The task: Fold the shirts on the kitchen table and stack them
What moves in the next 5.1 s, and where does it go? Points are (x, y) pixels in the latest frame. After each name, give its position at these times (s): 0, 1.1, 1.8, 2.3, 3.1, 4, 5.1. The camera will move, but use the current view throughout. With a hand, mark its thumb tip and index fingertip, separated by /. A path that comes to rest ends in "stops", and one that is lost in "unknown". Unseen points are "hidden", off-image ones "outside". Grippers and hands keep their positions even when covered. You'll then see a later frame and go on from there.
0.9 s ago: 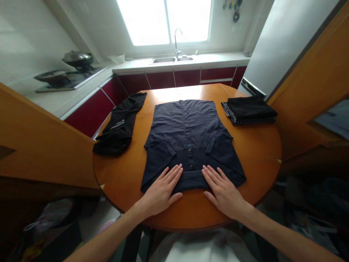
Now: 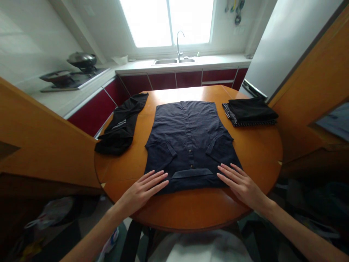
navy button-up shirt: (190, 143) (191, 155) (190, 144) (188, 138) (187, 133) stops
left hand: (155, 188)/(169, 183) (153, 206)/(166, 203) (160, 148)/(163, 147) (166, 137)/(165, 137) (190, 144)/(193, 135) (159, 137)/(159, 138) (170, 136)/(171, 129)
right hand: (232, 181)/(217, 175) (241, 201)/(226, 196) (223, 145)/(221, 149) (207, 133)/(209, 134) (192, 138)/(190, 130) (213, 131)/(213, 132) (203, 132)/(203, 125)

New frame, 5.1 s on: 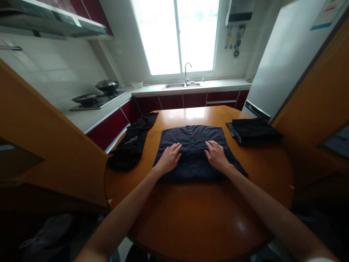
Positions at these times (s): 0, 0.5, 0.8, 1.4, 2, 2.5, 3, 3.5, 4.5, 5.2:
navy button-up shirt: (194, 151) (194, 151) (194, 151) (194, 151) (194, 155) (195, 154) (195, 152) (195, 152) (195, 152) (195, 172)
left hand: (177, 154)/(179, 146) (179, 162)/(178, 151) (168, 164)/(166, 154) (164, 163)/(164, 153) (169, 152)/(168, 152) (171, 152)/(171, 152) (171, 147)/(170, 148) (194, 162)/(194, 151) (153, 179)/(166, 172) (143, 204)/(154, 196)
right hand: (209, 150)/(209, 143) (210, 159)/(211, 149) (220, 156)/(222, 146) (219, 159)/(216, 151) (219, 148)/(219, 149) (218, 149)/(218, 149) (218, 144)/(217, 144) (198, 158)/(197, 147) (238, 176)/(222, 169) (256, 191)/(249, 190)

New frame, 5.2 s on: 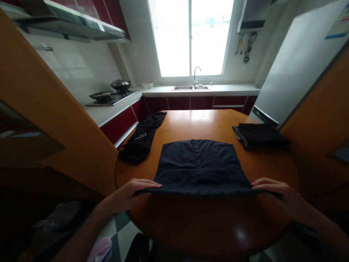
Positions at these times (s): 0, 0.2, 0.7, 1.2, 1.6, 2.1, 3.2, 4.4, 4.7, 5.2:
navy button-up shirt: (200, 169) (199, 172) (196, 161) (197, 161) (198, 160) (198, 160) (198, 159) (196, 157) (196, 157) (199, 163)
left hand: (152, 192)/(162, 187) (152, 175)/(156, 174) (167, 144)/(166, 145) (168, 144)/(168, 141) (196, 155)/(197, 147) (175, 149)/(173, 143) (168, 144)/(166, 144) (164, 171)/(177, 166) (161, 168)/(173, 163) (156, 149)/(156, 147)
right hand: (260, 192)/(253, 191) (258, 175)/(257, 177) (225, 141)/(226, 142) (225, 143)/(226, 141) (201, 154)/(201, 146) (223, 149)/(225, 142) (230, 142)/(230, 143) (235, 172)/(224, 165) (239, 169)/(230, 164) (250, 149)/(249, 150)

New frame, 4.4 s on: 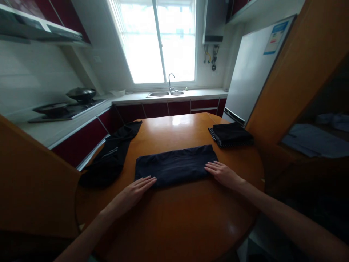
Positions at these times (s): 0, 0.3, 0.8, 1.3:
navy button-up shirt: (177, 166) (177, 166) (177, 173) (180, 176)
left hand: (142, 189)/(156, 180) (137, 186)/(152, 177) (127, 167)/(128, 164) (161, 159)/(162, 152)
right hand: (214, 173)/(204, 169) (217, 169)/(209, 166) (221, 150)/(222, 151) (195, 153)/(195, 147)

